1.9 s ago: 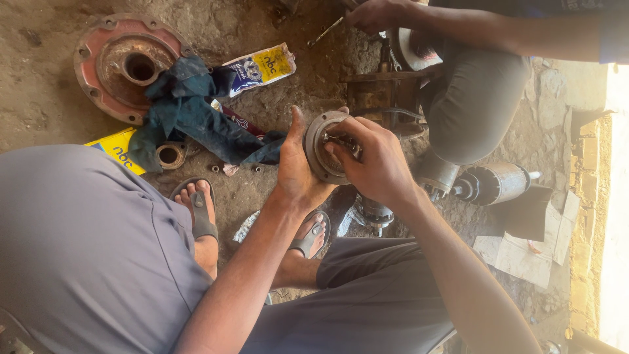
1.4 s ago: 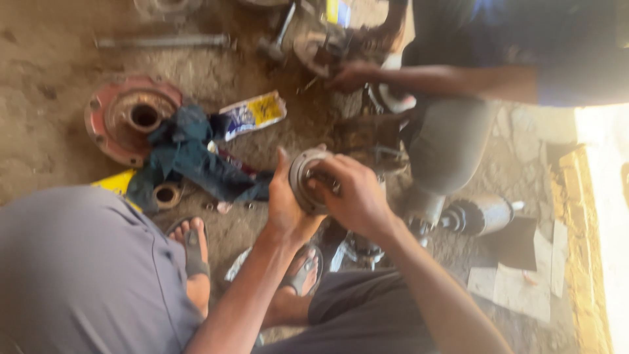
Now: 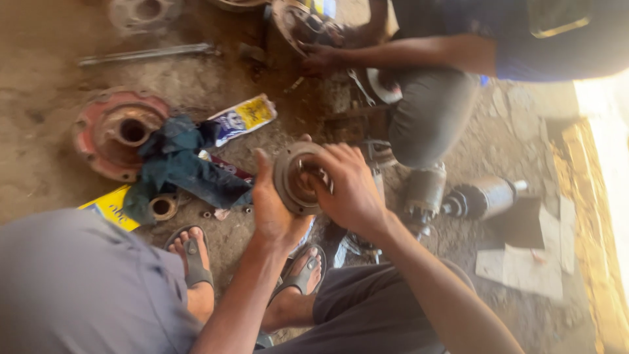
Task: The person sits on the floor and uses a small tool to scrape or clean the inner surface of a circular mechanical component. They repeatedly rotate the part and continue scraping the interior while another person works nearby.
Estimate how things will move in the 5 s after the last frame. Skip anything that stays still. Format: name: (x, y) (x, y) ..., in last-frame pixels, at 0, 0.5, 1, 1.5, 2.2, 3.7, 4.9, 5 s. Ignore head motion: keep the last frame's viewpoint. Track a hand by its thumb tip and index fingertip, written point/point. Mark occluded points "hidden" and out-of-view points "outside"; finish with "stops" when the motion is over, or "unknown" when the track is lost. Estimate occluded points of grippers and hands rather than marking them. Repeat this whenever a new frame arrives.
small round metal bearing cover: (305, 178) (319, 191) (320, 205) (323, 212) (325, 219) (317, 225) stops
small metal scraping tool: (316, 175) (330, 183) (329, 201) (332, 209) (333, 215) (324, 220) stops
left hand: (254, 153)/(306, 140) (263, 165)/(321, 146) (269, 180)/(323, 166) (269, 187)/(325, 173) (273, 195)/(327, 182) (267, 203)/(316, 187) (269, 195)/(315, 188) (270, 196)/(316, 187)
right hand: (309, 179)/(305, 159) (321, 193)/(321, 174) (319, 211)/(319, 194) (320, 219)/(321, 199) (324, 225)/(324, 204) (317, 228)/(319, 211) (315, 229)/(313, 213) (315, 229)/(313, 212)

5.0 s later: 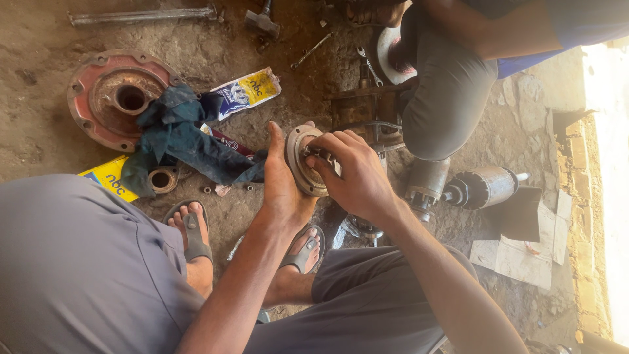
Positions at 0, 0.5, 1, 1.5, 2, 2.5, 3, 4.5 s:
small metal scraping tool: (319, 153) (321, 151) (320, 152) (322, 157) (325, 162) (327, 163) (326, 165) (321, 159)
left hand: (267, 129)/(314, 125) (269, 128)/(316, 125) (268, 126)/(314, 124) (272, 129)/(316, 127) (274, 135)/(318, 130) (275, 138)/(320, 132) (277, 138)/(323, 136) (272, 133)/(313, 136)
right hand: (311, 162)/(310, 145) (312, 159)/(312, 143) (315, 160)/(310, 144) (314, 164)/(312, 147) (318, 170)/(315, 151) (319, 171)/(316, 154) (320, 173)/(317, 155) (313, 167)/(311, 150)

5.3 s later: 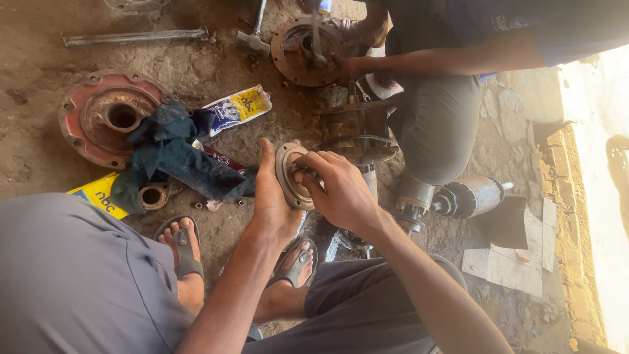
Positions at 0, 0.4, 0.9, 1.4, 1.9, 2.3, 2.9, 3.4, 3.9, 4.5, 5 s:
small round metal bearing cover: (297, 176) (298, 177) (297, 178) (297, 179) (298, 180) (296, 183) (298, 188) (300, 191) (307, 195) (302, 193) (302, 191)
small metal scraping tool: (306, 171) (306, 171) (304, 173) (304, 174) (305, 175) (306, 179) (309, 186) (313, 191) (326, 186) (321, 185) (319, 186)
left hand: (260, 144)/(299, 146) (261, 147)/(300, 151) (260, 147)/(299, 151) (260, 147)/(299, 151) (260, 148)/(298, 157) (260, 150)/(299, 155) (260, 156)/(300, 158) (263, 161)/(305, 160) (268, 166)/(312, 162) (264, 160)/(307, 158) (265, 158)/(308, 155)
right hand: (298, 179)/(297, 163) (298, 181)/(297, 164) (297, 182)/(296, 167) (297, 183)/(297, 167) (297, 184)/(295, 167) (297, 187)/(294, 169) (299, 194)/(298, 179) (303, 198)/(303, 183) (319, 190)/(323, 179) (314, 191)/(314, 178) (314, 191)/(316, 179)

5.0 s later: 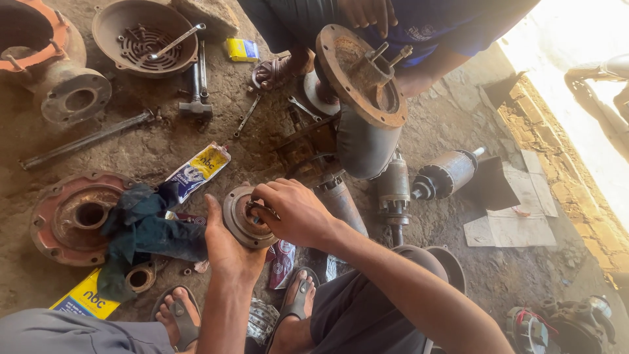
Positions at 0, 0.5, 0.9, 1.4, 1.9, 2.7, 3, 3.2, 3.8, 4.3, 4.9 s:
small metal scraping tool: (262, 207) (267, 199) (350, 122) (308, 149) (284, 172) (266, 201) stops
right hand: (259, 213)/(258, 202) (263, 205)/(262, 193) (339, 116)/(345, 106) (298, 151)/(302, 141) (276, 179)/(276, 164) (259, 211)/(260, 198) stops

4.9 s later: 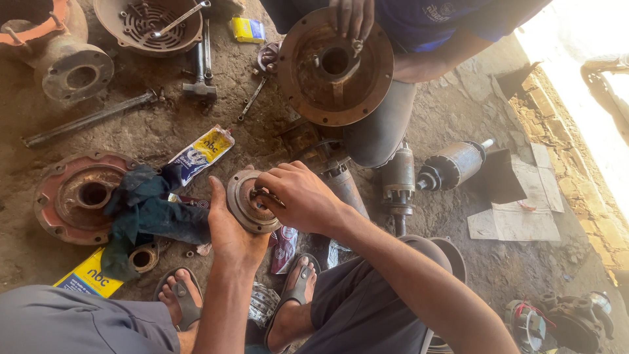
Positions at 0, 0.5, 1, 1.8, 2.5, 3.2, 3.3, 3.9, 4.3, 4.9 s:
small round metal bearing cover: (255, 202) (255, 195) (244, 187) (250, 181) (262, 174) (259, 169) (259, 168) (255, 163) (248, 160) (247, 161)
small metal scraping tool: (265, 195) (265, 191) (268, 183) (266, 171) (268, 173) (264, 166) (264, 165) stops
left hand: (210, 182)/(253, 166) (209, 175)/(250, 160) (194, 173)/(236, 154) (204, 165)/(241, 150) (217, 159)/(254, 146) (214, 153)/(250, 140) (214, 153)/(250, 140) (209, 147)/(246, 134) (204, 148)/(242, 136) (201, 148)/(237, 132)
right hand: (261, 201)/(259, 190) (259, 197)/(256, 186) (264, 189)/(262, 178) (260, 181)/(257, 170) (260, 183)/(256, 169) (256, 176)/(252, 163) (256, 176)/(251, 162) (261, 167)/(257, 156) stops

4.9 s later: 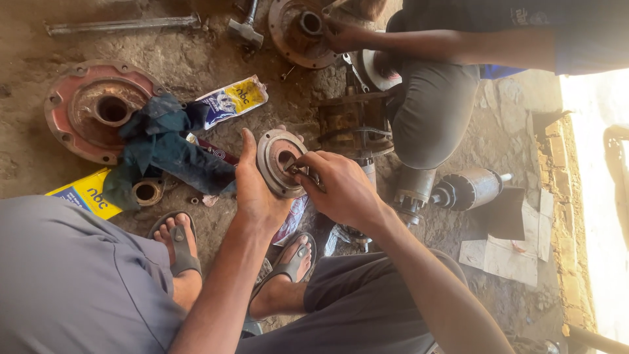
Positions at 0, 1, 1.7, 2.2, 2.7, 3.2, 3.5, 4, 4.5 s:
small round metal bearing cover: (284, 162) (287, 157) (287, 154) (288, 153) stops
small metal scraping tool: (304, 171) (305, 164) (305, 161) (306, 159) stops
left hand: (240, 134)/(282, 128) (244, 129)/(288, 126) (244, 125)/(287, 123) (245, 124)/(289, 122) (245, 123)/(289, 121) (245, 123)/(290, 121) (245, 122)/(290, 119) (244, 120)/(289, 117) (244, 120)/(286, 114)
right hand: (299, 180)/(298, 165) (300, 173)/(300, 160) (300, 170)/(300, 156) (302, 168)/(300, 155) (302, 167)/(300, 153) stops

